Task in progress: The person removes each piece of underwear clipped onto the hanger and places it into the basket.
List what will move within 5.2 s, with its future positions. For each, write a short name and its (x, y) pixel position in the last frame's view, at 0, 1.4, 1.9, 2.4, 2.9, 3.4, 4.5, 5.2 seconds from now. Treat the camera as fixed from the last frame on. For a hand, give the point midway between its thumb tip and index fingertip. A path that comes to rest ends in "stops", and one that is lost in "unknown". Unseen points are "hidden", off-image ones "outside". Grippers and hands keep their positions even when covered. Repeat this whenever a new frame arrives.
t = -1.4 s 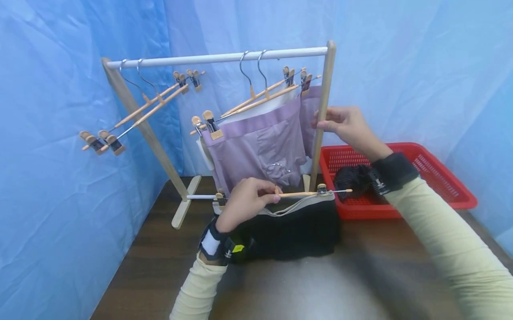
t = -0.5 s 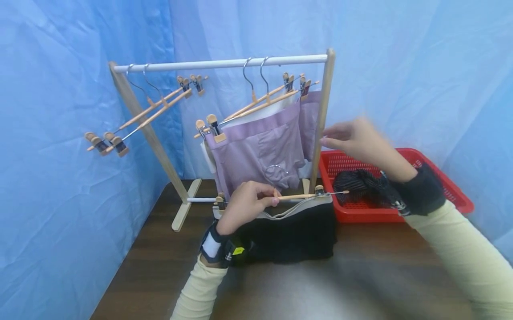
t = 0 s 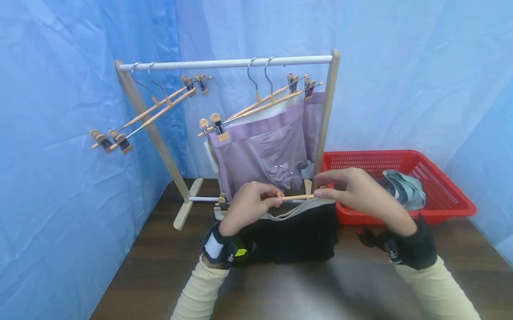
black underwear with beige waistband: (287, 234) (290, 236) (290, 236) (290, 236) (289, 236) (288, 234) (278, 245) (279, 255)
wooden clip hanger: (280, 197) (284, 198) (284, 198) (285, 198) (285, 198) (285, 198) (289, 203) (296, 208)
left hand: (280, 200) (283, 200) (283, 199) (284, 200) (285, 200) (285, 201) (285, 208) (294, 212)

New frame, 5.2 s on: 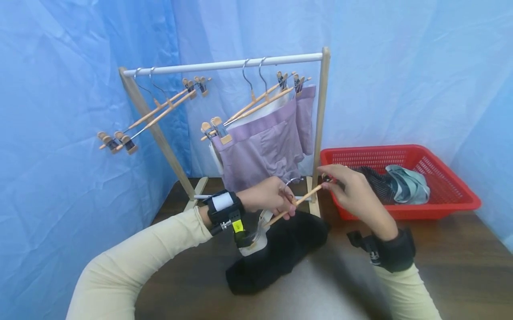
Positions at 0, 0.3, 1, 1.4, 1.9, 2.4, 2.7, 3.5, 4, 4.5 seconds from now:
black underwear with beige waistband: (277, 249) (280, 253) (274, 265) (272, 267) stops
left hand: (292, 207) (293, 203) (294, 197) (296, 198) (298, 201) stops
right hand: (317, 177) (321, 173) (264, 242) (257, 247) (261, 253) stops

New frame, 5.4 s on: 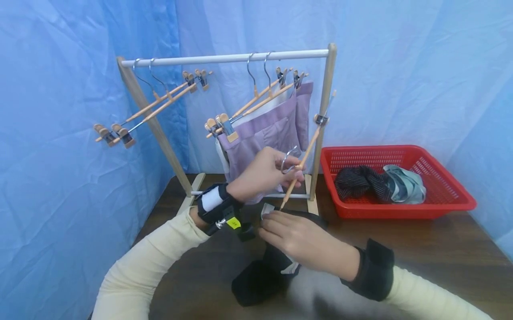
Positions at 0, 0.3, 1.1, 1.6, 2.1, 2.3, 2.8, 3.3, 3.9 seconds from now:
black underwear with beige waistband: (274, 264) (274, 261) (272, 262) (279, 260) (280, 259) (280, 259) (278, 263) (279, 255) (303, 203)
wooden clip hanger: (300, 168) (284, 149) (222, 158) (228, 167) (226, 166) (226, 166) (226, 167) (223, 166) (221, 167)
left hand: (301, 172) (287, 154) (226, 159) (231, 169) (229, 167) (228, 168) (229, 168) (227, 168) (225, 166)
right hand: (262, 240) (262, 236) (265, 257) (280, 250) (280, 253) (281, 253) (282, 254) (278, 234) (302, 176)

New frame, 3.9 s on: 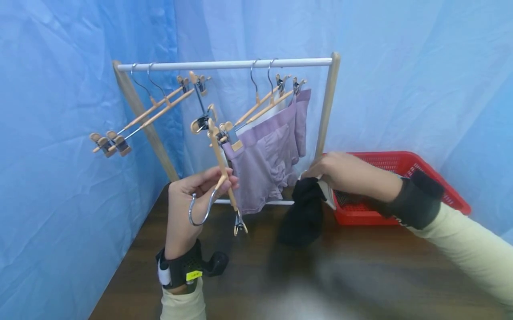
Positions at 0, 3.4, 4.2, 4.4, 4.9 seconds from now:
black underwear with beige waistband: (305, 212) (364, 199) (369, 198) stops
right hand: (304, 184) (348, 200) (347, 185) (345, 167) (326, 132)

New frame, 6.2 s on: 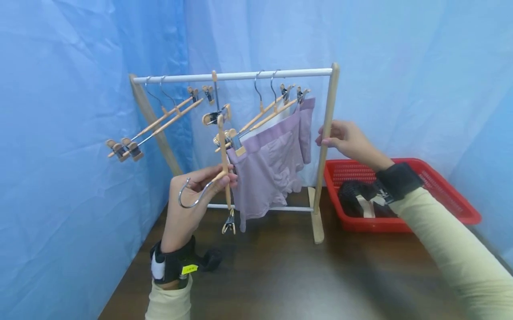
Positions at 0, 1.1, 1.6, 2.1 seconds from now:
wooden clip hanger: (224, 172) (185, 154) (186, 136) (187, 113)
left hand: (228, 172) (185, 157) (186, 137) (189, 116)

